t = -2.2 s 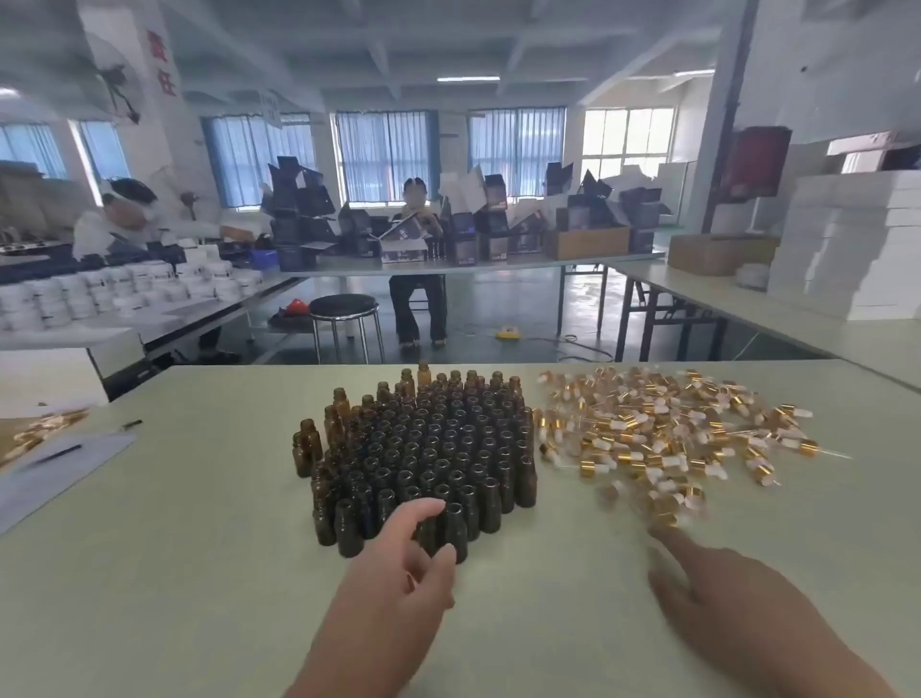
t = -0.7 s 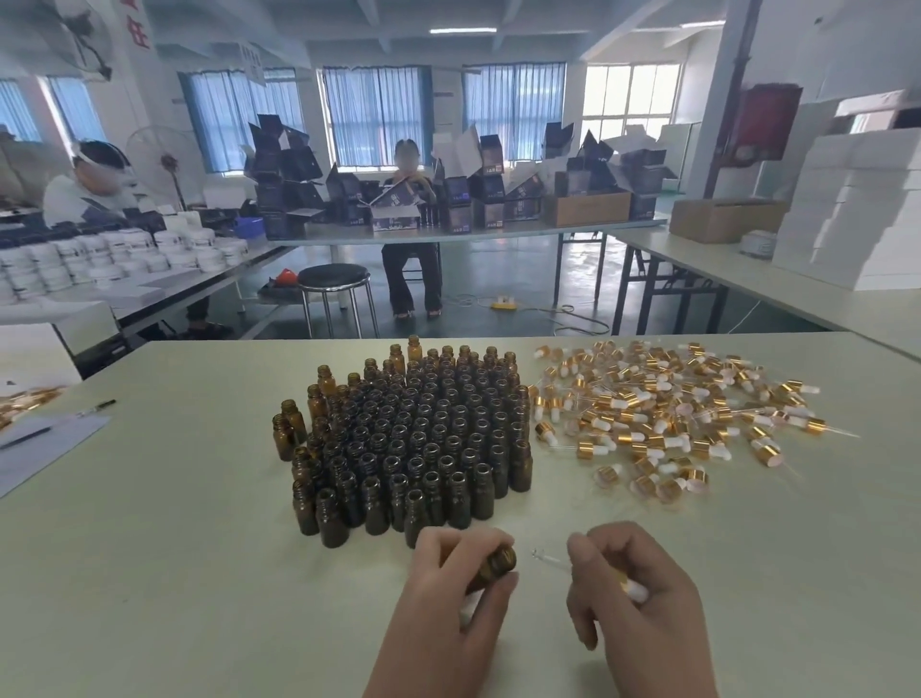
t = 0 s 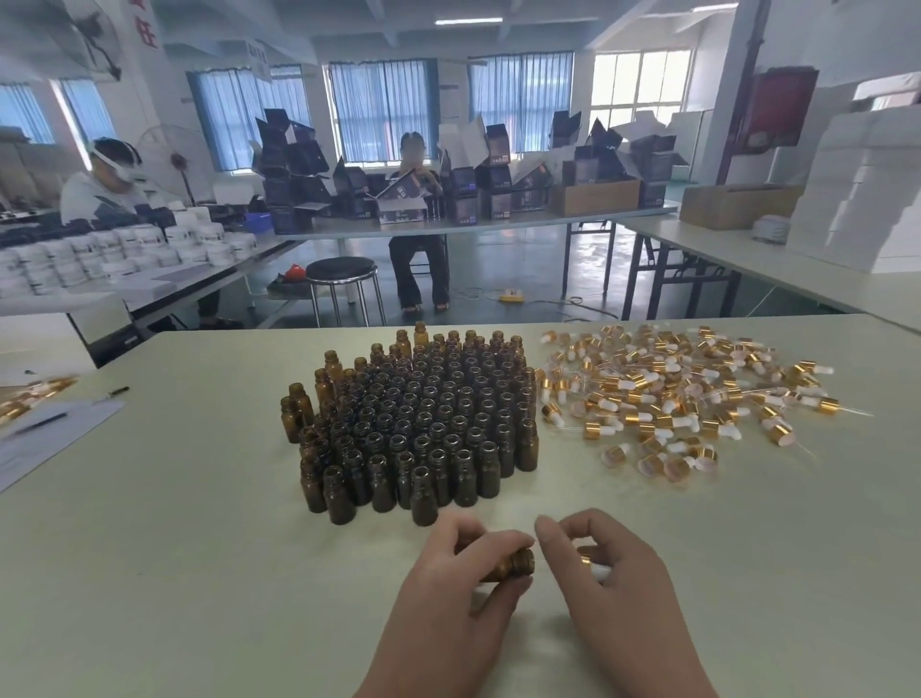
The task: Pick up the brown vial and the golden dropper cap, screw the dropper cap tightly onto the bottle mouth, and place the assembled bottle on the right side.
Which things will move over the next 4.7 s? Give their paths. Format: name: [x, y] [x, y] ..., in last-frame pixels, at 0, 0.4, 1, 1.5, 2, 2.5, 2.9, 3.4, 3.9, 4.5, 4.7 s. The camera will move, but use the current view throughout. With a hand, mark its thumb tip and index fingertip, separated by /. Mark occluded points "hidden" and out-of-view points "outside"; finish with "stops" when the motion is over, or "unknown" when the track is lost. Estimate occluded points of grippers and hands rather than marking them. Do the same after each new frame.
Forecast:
brown glass vial: [504, 567] [499, 575] [495, 579] [496, 587] [493, 586] [493, 585] [496, 589] [496, 584] [522, 584] [789, 424] [821, 413]
gold dropper cap with white bulb: [591, 561] [549, 561] [545, 559] [543, 575] [539, 571] [538, 569] [544, 576] [543, 567] [553, 559] [808, 390] [834, 382]
left hand: [526, 578]/[538, 522] [542, 589]/[533, 544] [539, 587]/[531, 543] [544, 599]/[538, 555] [540, 595]/[534, 554] [543, 594]/[537, 553] [546, 604]/[544, 566] [544, 589]/[544, 545] [518, 561]/[530, 504] [494, 557]/[526, 564] [498, 565]/[534, 574]
right hand: [537, 522]/[541, 552] [570, 526]/[565, 546] [548, 540]/[547, 548] [546, 525]/[561, 582] [544, 539]/[552, 573] [555, 541]/[549, 551] [546, 532]/[567, 581] [554, 549]/[564, 567] [563, 544]/[572, 551] [804, 368]/[810, 375] [836, 365]/[837, 366]

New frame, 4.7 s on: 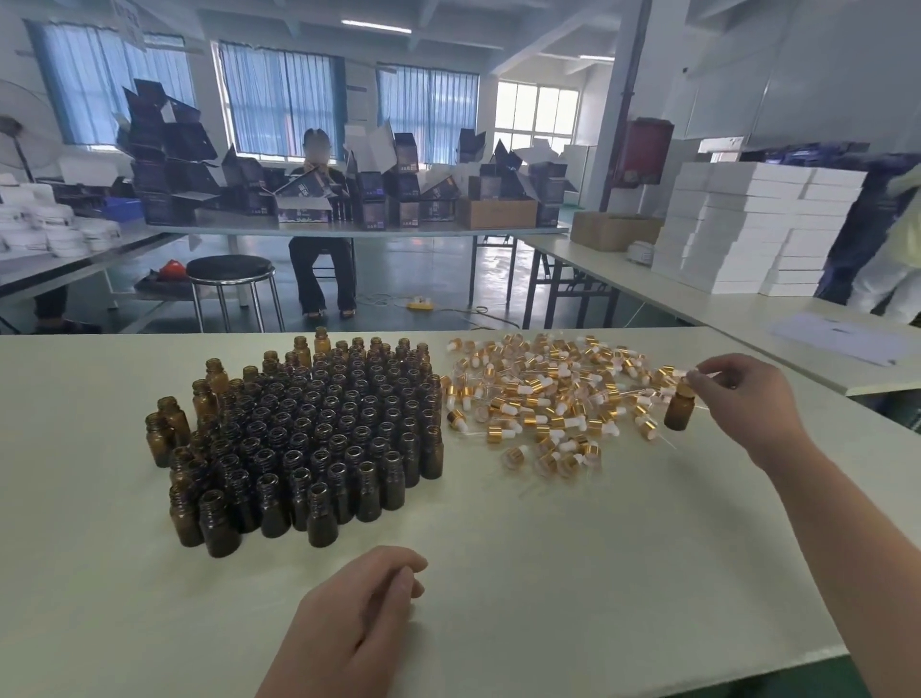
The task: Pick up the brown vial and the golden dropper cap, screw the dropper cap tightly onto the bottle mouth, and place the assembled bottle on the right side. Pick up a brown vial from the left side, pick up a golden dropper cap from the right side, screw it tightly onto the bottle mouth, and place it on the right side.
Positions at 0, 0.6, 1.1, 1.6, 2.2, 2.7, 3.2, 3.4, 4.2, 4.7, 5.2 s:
brown glass vial: [321, 517] [321, 517] [321, 517] [321, 517] [321, 517] [332, 510] [387, 546] [400, 547] [421, 561] [423, 573] [422, 575]
gold dropper cap with white bulb: hidden hidden hidden hidden [653, 423] [487, 540] [492, 521] [483, 531] [480, 535] [494, 527] [489, 532]
left hand: [403, 580]/[440, 585] [403, 588]/[437, 595] [408, 589]/[435, 590] [393, 566]/[391, 517] [339, 528]/[304, 481] [347, 500]/[324, 490] [407, 541]/[406, 531] [413, 558]/[415, 532] [433, 571]/[452, 538] [443, 573]/[450, 536] [442, 570]/[452, 535]
right hand: [689, 369]/[690, 371] [686, 382]/[689, 381] [622, 415]/[636, 416] [625, 424]/[651, 416] [622, 430]/[630, 418] [495, 519]/[486, 500] [470, 536]/[485, 494] [488, 527]/[467, 517] [494, 526]/[462, 533] [512, 516]/[476, 522] [507, 518]/[471, 529]

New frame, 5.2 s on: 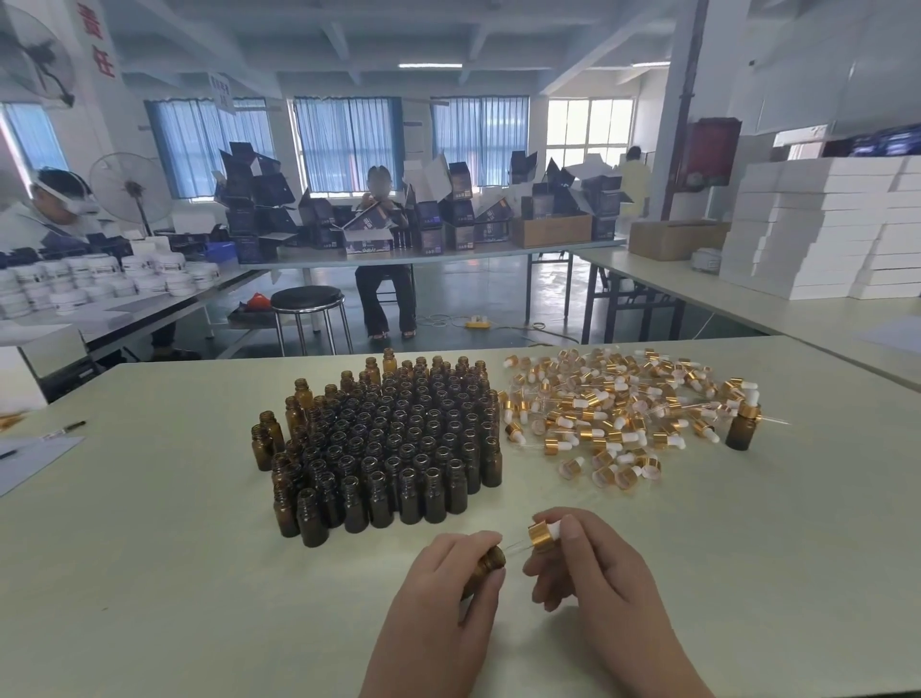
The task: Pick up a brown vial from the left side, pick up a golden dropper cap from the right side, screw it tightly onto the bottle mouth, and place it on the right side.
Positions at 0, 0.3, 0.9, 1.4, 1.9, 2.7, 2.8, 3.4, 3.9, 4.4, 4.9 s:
brown glass vial: [484, 570] [485, 579] [483, 581] [483, 587] stops
gold dropper cap with white bulb: [544, 533] [518, 553] [517, 555] [517, 565] [522, 566] [520, 572] stops
left hand: [501, 565]/[510, 534] [515, 579]/[511, 539] [514, 580]/[509, 538] [520, 586]/[505, 536] [522, 588]/[513, 546] [525, 592]/[517, 556] [526, 594]/[518, 557] [530, 598]/[520, 558] [527, 596]/[520, 559] [526, 587]/[522, 552] [522, 587]/[517, 555]
right hand: [561, 521]/[527, 529] [531, 547]/[518, 544] [527, 549]/[517, 551] [522, 539]/[528, 575] [530, 528]/[543, 572] [524, 544]/[536, 577] [526, 546]/[538, 583] [526, 531]/[549, 582] [522, 545]/[548, 594] [522, 539]/[564, 597] [513, 549]/[535, 590]

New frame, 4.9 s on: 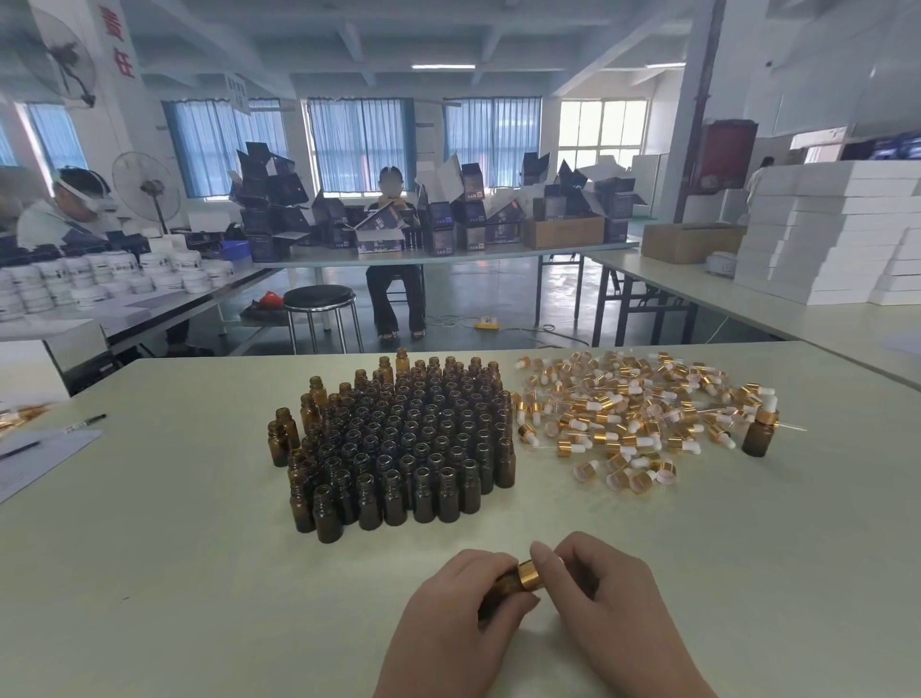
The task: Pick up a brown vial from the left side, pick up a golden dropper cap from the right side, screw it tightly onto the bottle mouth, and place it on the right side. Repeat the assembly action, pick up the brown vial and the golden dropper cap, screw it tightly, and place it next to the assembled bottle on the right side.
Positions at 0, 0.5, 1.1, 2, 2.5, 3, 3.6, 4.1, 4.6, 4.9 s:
brown glass vial: [501, 589] [504, 584] [741, 449] [755, 450] stops
gold dropper cap with white bulb: [532, 574] [543, 564] [759, 422] [763, 422] [758, 416] [762, 417] stops
brown glass vial: [469, 488] [469, 488] [469, 488] [469, 488] [469, 488] [469, 488] [469, 488] [469, 488] [488, 495] [490, 498]
left hand: [536, 588]/[531, 556] [542, 591]/[545, 549] [516, 580]/[523, 564] [511, 575]/[520, 569] [511, 576]/[518, 577] [511, 577]/[518, 577] [484, 536]/[474, 488] [495, 495]/[454, 434] [503, 488]/[487, 470] [499, 494]/[493, 512]
right hand: [528, 549]/[549, 591] [543, 558]/[543, 562] [762, 407]/[754, 407] [770, 416]/[760, 408] [767, 406]/[750, 397] [684, 434]/[685, 436] [646, 456]/[650, 465] [662, 462]/[668, 467] [664, 456]/[676, 469] [654, 435]/[659, 440]

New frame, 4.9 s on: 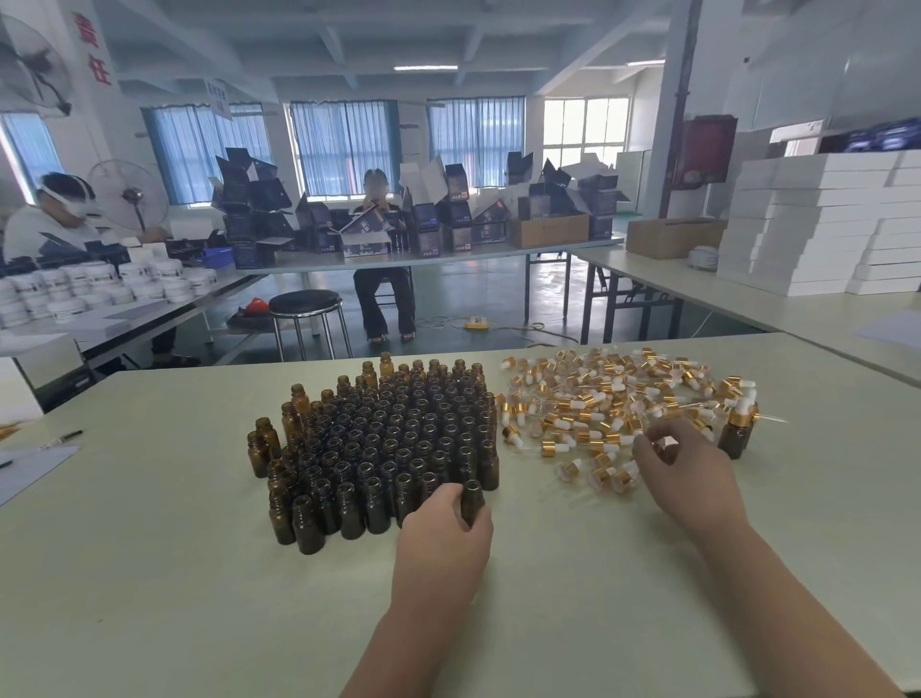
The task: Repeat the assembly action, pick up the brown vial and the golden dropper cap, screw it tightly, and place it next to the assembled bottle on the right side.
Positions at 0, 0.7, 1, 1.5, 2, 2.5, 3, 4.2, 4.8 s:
brown glass vial: [472, 502] [485, 535] [488, 541] [499, 546] [490, 545] stops
gold dropper cap with white bulb: [666, 450] [601, 456] [557, 492] [533, 513] [518, 518] [520, 532] stops
left hand: [481, 499]/[475, 517] [495, 533]/[511, 531] [495, 546]/[521, 518] [514, 546]/[516, 497] [510, 551]/[515, 517] [515, 559]/[519, 529] [512, 560]/[517, 530] [512, 555]/[516, 522] [507, 546]/[516, 517]
right hand: [635, 432]/[640, 437] [578, 447]/[588, 446] [534, 486]/[548, 479] [521, 502]/[515, 506] [520, 503]/[513, 506] [527, 497]/[545, 545] [526, 504]/[536, 531] [524, 498]/[542, 545] [522, 504]/[522, 524]

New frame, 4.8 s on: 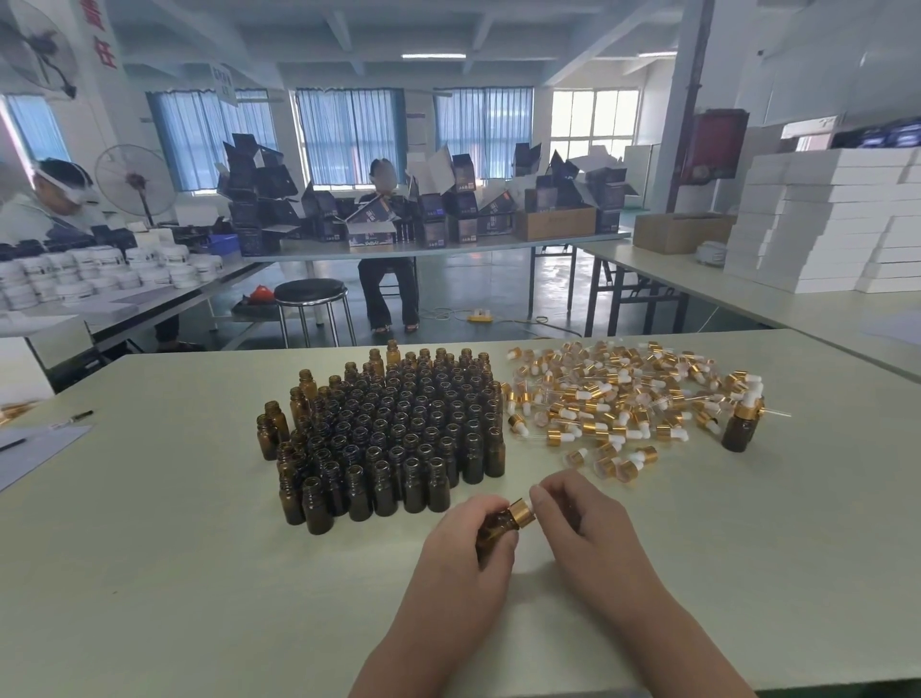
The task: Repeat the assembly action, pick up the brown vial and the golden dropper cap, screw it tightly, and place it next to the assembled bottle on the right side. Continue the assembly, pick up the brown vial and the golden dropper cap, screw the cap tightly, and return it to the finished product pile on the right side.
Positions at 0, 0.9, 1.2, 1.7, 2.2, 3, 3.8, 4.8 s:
brown glass vial: [494, 531] [778, 441] [768, 436] stops
gold dropper cap with white bulb: [524, 511] [791, 412] [779, 408] stops
brown glass vial: [437, 486] [437, 486] [437, 486] [437, 486] [437, 486] [441, 487] [472, 501] [488, 516]
gold dropper cap with white bulb: hidden hidden hidden hidden hidden [631, 463] [590, 471] [520, 437]
left hand: [513, 528]/[522, 501] [508, 528]/[517, 499] [510, 533]/[519, 507] [511, 533]/[517, 503] [453, 509]/[417, 450] [460, 499]/[427, 456] [486, 499]/[477, 489] [506, 509]/[518, 489]
right hand: [528, 488]/[528, 507] [790, 394]/[791, 401] [781, 393]/[778, 400] [772, 378]/[772, 376] [603, 469]/[593, 456] [611, 463]/[617, 470] [575, 469]/[591, 484] [513, 442]/[519, 433]

